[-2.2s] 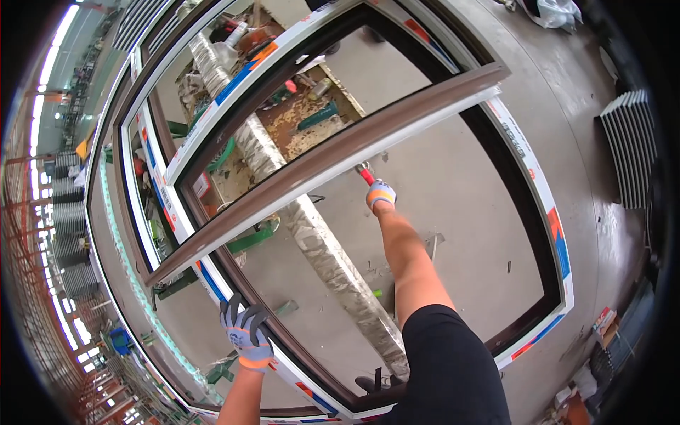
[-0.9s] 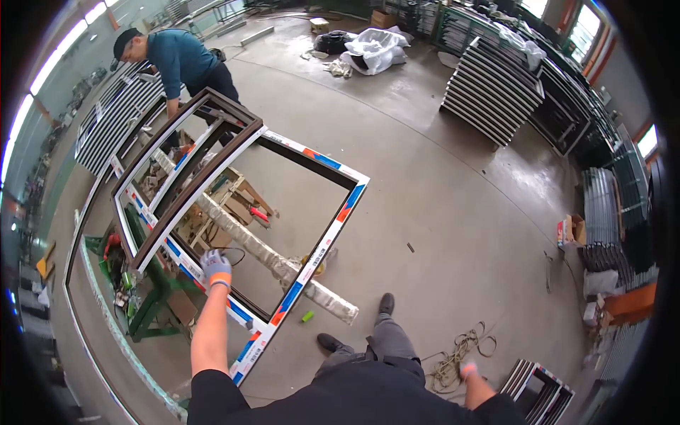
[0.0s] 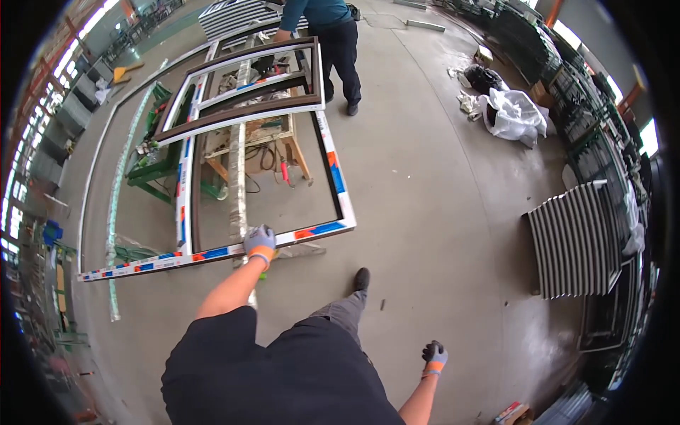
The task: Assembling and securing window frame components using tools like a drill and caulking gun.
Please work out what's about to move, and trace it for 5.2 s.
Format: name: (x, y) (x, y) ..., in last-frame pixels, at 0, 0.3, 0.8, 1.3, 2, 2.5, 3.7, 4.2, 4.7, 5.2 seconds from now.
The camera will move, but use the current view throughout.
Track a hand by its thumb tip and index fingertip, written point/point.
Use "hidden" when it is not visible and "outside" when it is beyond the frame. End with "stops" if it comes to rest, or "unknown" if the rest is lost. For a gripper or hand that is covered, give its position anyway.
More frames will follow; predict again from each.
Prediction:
caulking gun with red handle: (284, 166) (284, 166) (284, 166) (284, 166) (274, 174) hidden (354, 35) (407, 26) (386, 17) (354, 7)
left hand: (269, 229)/(265, 232) (274, 226)/(267, 232) (272, 226)/(265, 236) (302, 224)/(297, 233) (278, 175)/(271, 179) (282, 178)/(280, 178) (380, 48)/(375, 35) (389, 33)/(381, 31) (365, 27)/(364, 31) (339, 24)/(344, 24)
right hand: (433, 344)/(433, 342) (437, 333)/(435, 333) (463, 271)/(461, 272) (460, 182)/(460, 184) (412, 172)/(412, 176) (408, 169)/(410, 174) (392, 55)/(384, 56) (447, 50)/(437, 52) (425, 31)/(420, 36) (388, 6)/(384, 14)

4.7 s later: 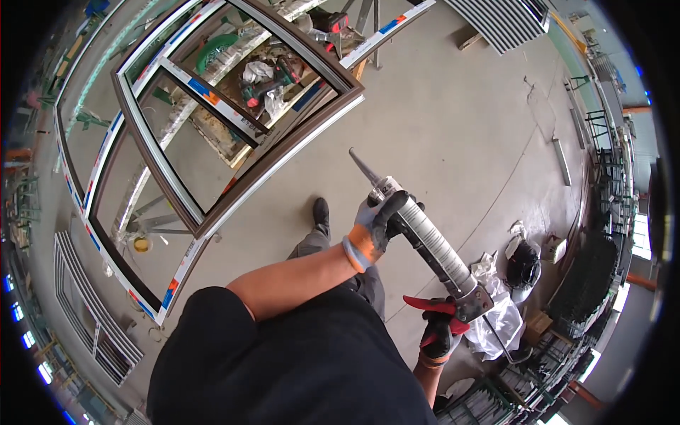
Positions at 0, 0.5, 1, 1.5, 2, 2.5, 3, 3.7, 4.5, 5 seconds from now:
caulking gun with red handle: (438, 253) (455, 156) (455, 135) (457, 130) (455, 132) (445, 140) (424, 155) (388, 185) (337, 229) (295, 269)
left hand: (404, 194)/(403, 189) (407, 113)/(418, 119) (399, 99)/(412, 102) (396, 95)/(408, 98) (394, 96)/(404, 99) (381, 103)/(393, 105) (357, 117)/(374, 120) (326, 143)/(336, 140) (279, 176)/(296, 176) (248, 210)/(263, 209)
right hand: (444, 323)/(449, 296) (490, 234)/(482, 206) (501, 198)/(490, 177) (506, 197)/(490, 178) (506, 198)/(491, 179) (494, 211)/(483, 189) (469, 232)/(466, 207) (422, 274)/(433, 242) (348, 331)/(359, 297) (304, 363)/(317, 335)

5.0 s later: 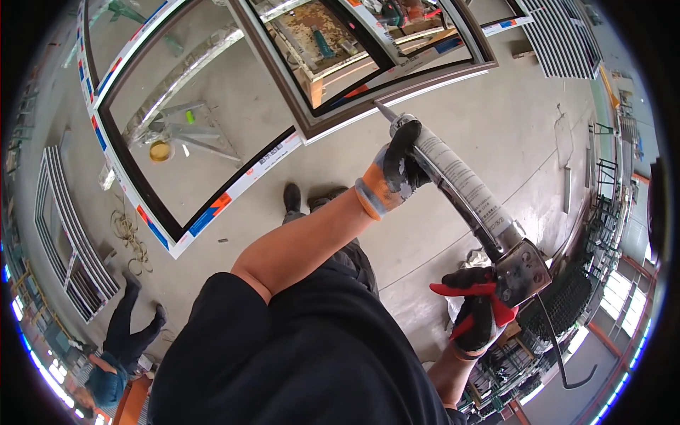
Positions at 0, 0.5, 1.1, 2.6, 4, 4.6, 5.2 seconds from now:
caulking gun with red handle: (470, 200) (423, 228) (399, 243) (575, 85) hidden hidden hidden
left hand: (407, 125)/(421, 130) (367, 146)/(381, 148) (335, 166)/(352, 167) (558, 56)/(551, 57) outside outside outside
right hand: (484, 299)/(489, 270) (431, 335)/(443, 303) (410, 345)/(431, 308) (597, 136)/(586, 119) unknown

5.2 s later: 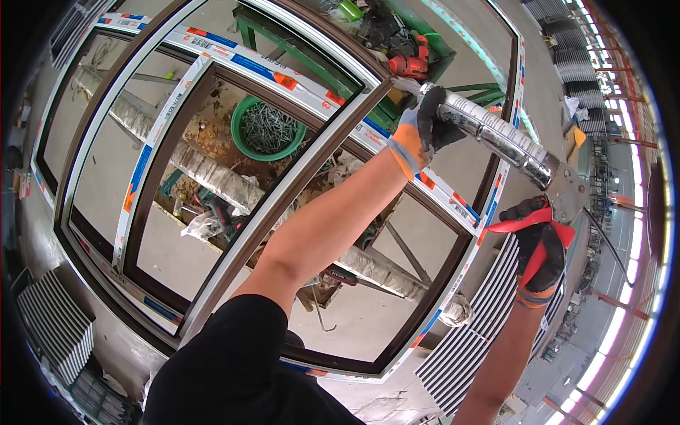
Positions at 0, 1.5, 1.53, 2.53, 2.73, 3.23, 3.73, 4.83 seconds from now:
caulking gun with red handle: (503, 141) (501, 154) (501, 156) (473, 199) (466, 211) (450, 244) (429, 271) (361, 347)
left hand: (437, 87)/(446, 96) (430, 101)/(441, 107) (428, 102)/(439, 107) (396, 142)/(413, 145) (386, 154)/(404, 153) (364, 182)/(386, 177) (345, 205)/(367, 200) (288, 277)/(307, 271)
right hand: (550, 232)/(533, 200) (556, 241)/(538, 217) (555, 243)/(537, 219) (531, 302)/(517, 273) (522, 317)/(511, 287) (503, 347)/(491, 321) (480, 371)/(471, 343) outside/(405, 407)

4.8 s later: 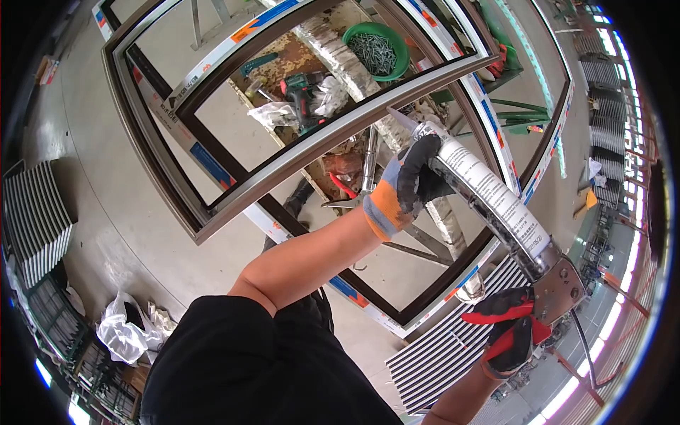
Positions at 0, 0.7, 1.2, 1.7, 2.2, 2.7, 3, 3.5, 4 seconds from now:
caulking gun with red handle: (499, 209) (458, 245) (423, 277) (383, 301) (334, 330) (303, 348) (283, 355) (266, 361) (212, 327)
left hand: (431, 138)/(445, 142) (386, 162)/(410, 175) (349, 189)/(377, 193) (311, 212)/(341, 212) (277, 242)/(306, 245) (243, 263)/(272, 261) (227, 274)/(256, 278) (216, 282)/(243, 280) (157, 297)/(168, 287)
right hand: (523, 324)/(513, 300) (479, 368)/(479, 334) (442, 393)/(445, 362) (402, 417)/(414, 379) outside/(363, 405) outside/(337, 413) outside/(324, 419) outside/(304, 423) (262, 383)/(268, 353)

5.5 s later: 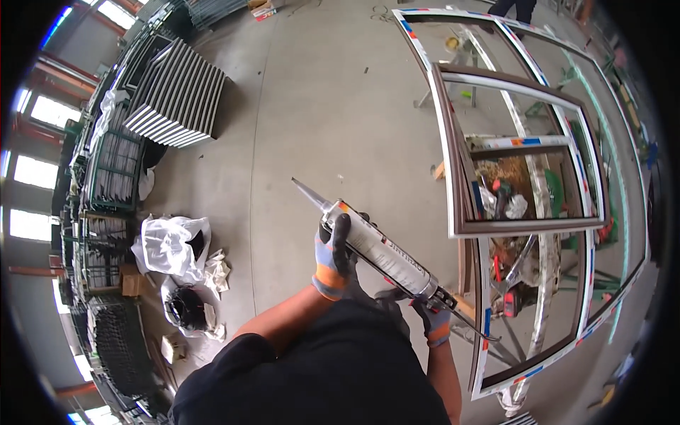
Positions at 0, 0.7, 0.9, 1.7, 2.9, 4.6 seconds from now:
caulking gun with red handle: (389, 259) (336, 123) (340, 93) outside (454, 93) (458, 142)
left hand: (343, 217)/(348, 208) (293, 95)/(310, 98) (301, 87)/(317, 91) (321, 36)/(324, 41) (443, 25)/(453, 26) (441, 24)/(449, 28)
right hand: (411, 302)/(416, 292) (348, 167)/(357, 161) (356, 118)/(364, 119) (422, 22)/(431, 22) (447, 95)/(445, 101) (451, 112)/(451, 116)

